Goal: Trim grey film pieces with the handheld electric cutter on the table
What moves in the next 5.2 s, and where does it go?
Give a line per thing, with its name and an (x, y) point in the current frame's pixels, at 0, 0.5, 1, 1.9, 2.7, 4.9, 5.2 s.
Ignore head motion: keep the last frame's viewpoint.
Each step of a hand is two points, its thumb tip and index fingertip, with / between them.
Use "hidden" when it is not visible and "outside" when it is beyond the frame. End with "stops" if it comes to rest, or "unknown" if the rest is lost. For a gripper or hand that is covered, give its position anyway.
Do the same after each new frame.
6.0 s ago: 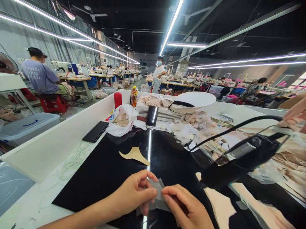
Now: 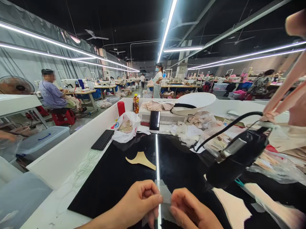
translucent grey film pieces: (163, 202) (162, 192) (162, 194) (161, 193) (161, 194) (170, 205) (173, 208)
black handheld electric cutter: (235, 159) (235, 159) (235, 159) (235, 159) (235, 159) hidden (213, 155)
left hand: (167, 198)/(158, 201) (156, 191)/(154, 189) (156, 193)/(154, 195) (155, 195)/(154, 196) (155, 193)/(155, 194) outside/(169, 202) outside/(170, 203)

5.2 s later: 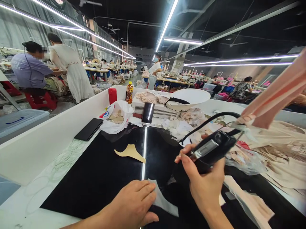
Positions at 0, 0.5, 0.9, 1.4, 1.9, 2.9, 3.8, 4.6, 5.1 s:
translucent grey film pieces: (159, 200) (159, 199) (159, 199) (159, 199) (158, 199) (159, 200) (159, 198) (150, 191) (150, 191)
black handheld electric cutter: (207, 153) (193, 155) (192, 154) (188, 153) (188, 152) (190, 151) (225, 179) stops
left hand: (161, 224)/(156, 195) (162, 225)/(156, 195) (163, 223)/(156, 194) (164, 221)/(156, 194) (162, 223)/(155, 195) (160, 221)/(156, 196) (158, 215)/(158, 198) outside/(176, 208) outside/(176, 207)
right hand: (182, 152)/(198, 146) (169, 153)/(187, 141) (170, 151)/(185, 143) (166, 151)/(182, 138) (165, 150)/(181, 137) (170, 151)/(185, 142) (204, 175)/(225, 159) (207, 178)/(227, 162) (205, 176)/(225, 160)

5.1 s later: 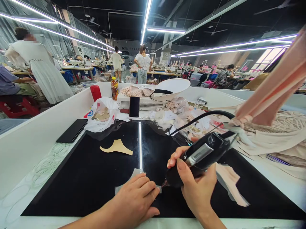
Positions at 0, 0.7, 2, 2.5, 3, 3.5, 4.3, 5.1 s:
translucent grey film pieces: (137, 180) (136, 180) (137, 180) (138, 182) (139, 184) (135, 185) (129, 191) (129, 193)
black handheld electric cutter: (202, 158) (201, 157) (205, 160) (195, 158) (185, 156) (160, 152) (149, 156) (149, 156)

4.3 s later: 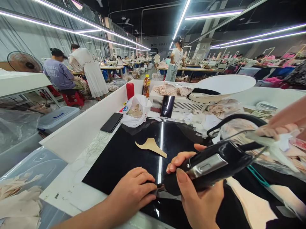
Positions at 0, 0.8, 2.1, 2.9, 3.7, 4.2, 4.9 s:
translucent grey film pieces: (165, 193) (165, 195) (163, 192) (160, 194) (178, 192) (176, 191) (174, 193)
black handheld electric cutter: (209, 167) (210, 168) hidden (208, 173) (239, 162) (225, 159) (224, 166)
left hand: (158, 196)/(159, 190) (154, 202)/(157, 196) (154, 205)/(155, 196) (150, 195)/(155, 190) (167, 207)/(179, 179) (163, 219)/(178, 177) (162, 220)/(179, 176)

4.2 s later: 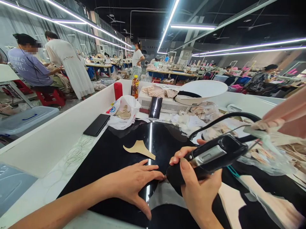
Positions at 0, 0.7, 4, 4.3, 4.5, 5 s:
translucent grey film pieces: (165, 195) (163, 197) hidden (155, 186) stops
black handheld electric cutter: (209, 160) (208, 167) hidden (219, 169) (227, 171) (220, 174)
left hand: (152, 227)/(166, 180) (151, 228)/(167, 179) (152, 185)/(153, 178) (149, 183)/(153, 180) (150, 185)/(155, 182) (156, 228)/(167, 194)
right hand: (179, 156)/(198, 142) (179, 163)/(198, 148) unknown

